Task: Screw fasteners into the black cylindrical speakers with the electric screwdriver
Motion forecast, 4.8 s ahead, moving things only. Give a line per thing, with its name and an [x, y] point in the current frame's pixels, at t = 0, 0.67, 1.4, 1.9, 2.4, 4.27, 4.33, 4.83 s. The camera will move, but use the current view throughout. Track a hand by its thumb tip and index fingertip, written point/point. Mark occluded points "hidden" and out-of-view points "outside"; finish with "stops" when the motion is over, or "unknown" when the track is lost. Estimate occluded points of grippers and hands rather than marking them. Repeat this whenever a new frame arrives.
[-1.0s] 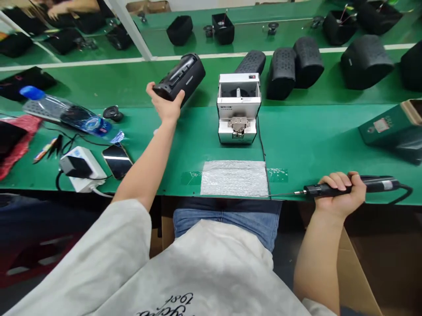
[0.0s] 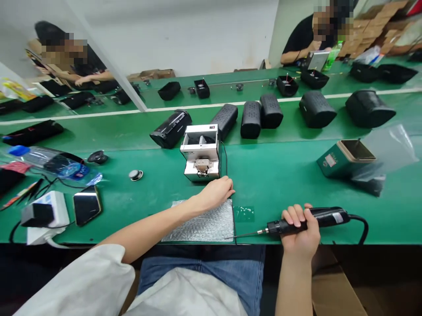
black electric screwdriver: [307, 221] [307, 220] [301, 219] [301, 219] [294, 216] [302, 222] [304, 227] outside
black cylindrical speaker: [251, 119] [251, 119] [251, 119] [251, 119] [262, 117] [299, 177] stops
black cylindrical speaker: [271, 111] [271, 111] [271, 111] [271, 111] [271, 111] [300, 99] [290, 111] [220, 191]
left hand: [231, 190]/[229, 191] [223, 189]/[227, 191] [232, 186]/[232, 189] [225, 120]/[225, 122] [275, 118]/[268, 120] [309, 97]/[299, 113] [290, 114]/[280, 126] [180, 220]/[189, 191]
right hand: [307, 207]/[305, 208] [314, 203]/[303, 206] [309, 205]/[299, 203] [308, 205]/[298, 202] [303, 202]/[293, 198] [314, 206]/[300, 202] [316, 207]/[302, 203] unknown

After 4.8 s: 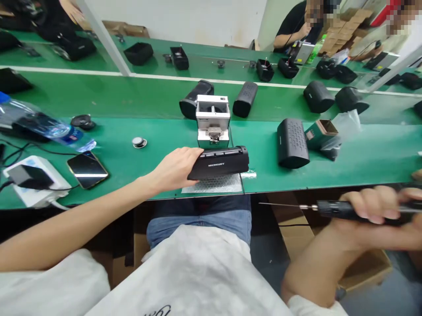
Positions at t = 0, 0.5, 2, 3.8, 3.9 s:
black electric screwdriver: [376, 212] [241, 81] [154, 76] [208, 65] [209, 66]
black cylindrical speaker: [218, 163] [214, 173] stops
left hand: [197, 179]/[205, 154] [197, 191]/[186, 150] [199, 192]/[191, 154] stops
right hand: outside/[410, 196] [233, 50]/[241, 51] [140, 66]/[136, 51] [196, 59]/[193, 56] [199, 59]/[193, 54]

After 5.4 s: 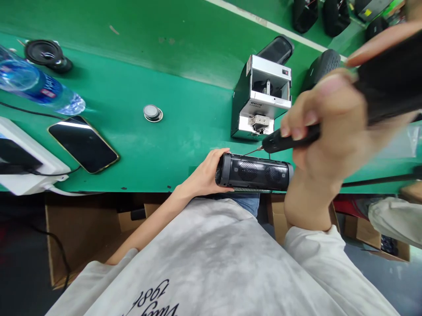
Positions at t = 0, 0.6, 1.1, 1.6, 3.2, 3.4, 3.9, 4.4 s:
black electric screwdriver: [356, 104] [355, 105] [343, 120] outside outside [400, 135] [391, 141] outside
right hand: [314, 69]/[329, 76] [279, 117]/[285, 120] [270, 131]/[280, 136] unknown

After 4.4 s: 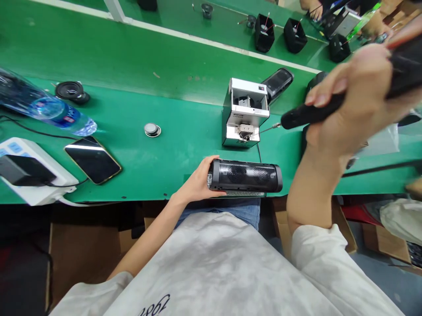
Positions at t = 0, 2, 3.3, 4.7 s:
black electric screwdriver: [359, 90] [382, 139] [349, 66] [308, 60]
right hand: [410, 33]/[405, 46] [380, 109]/[411, 101] [354, 20]/[380, 4] [289, 44]/[315, 35]

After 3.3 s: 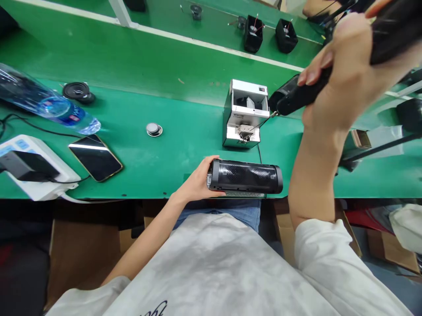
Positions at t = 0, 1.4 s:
black electric screwdriver: [346, 63] [306, 58]
right hand: [350, 18]/[375, 1] [286, 43]/[312, 33]

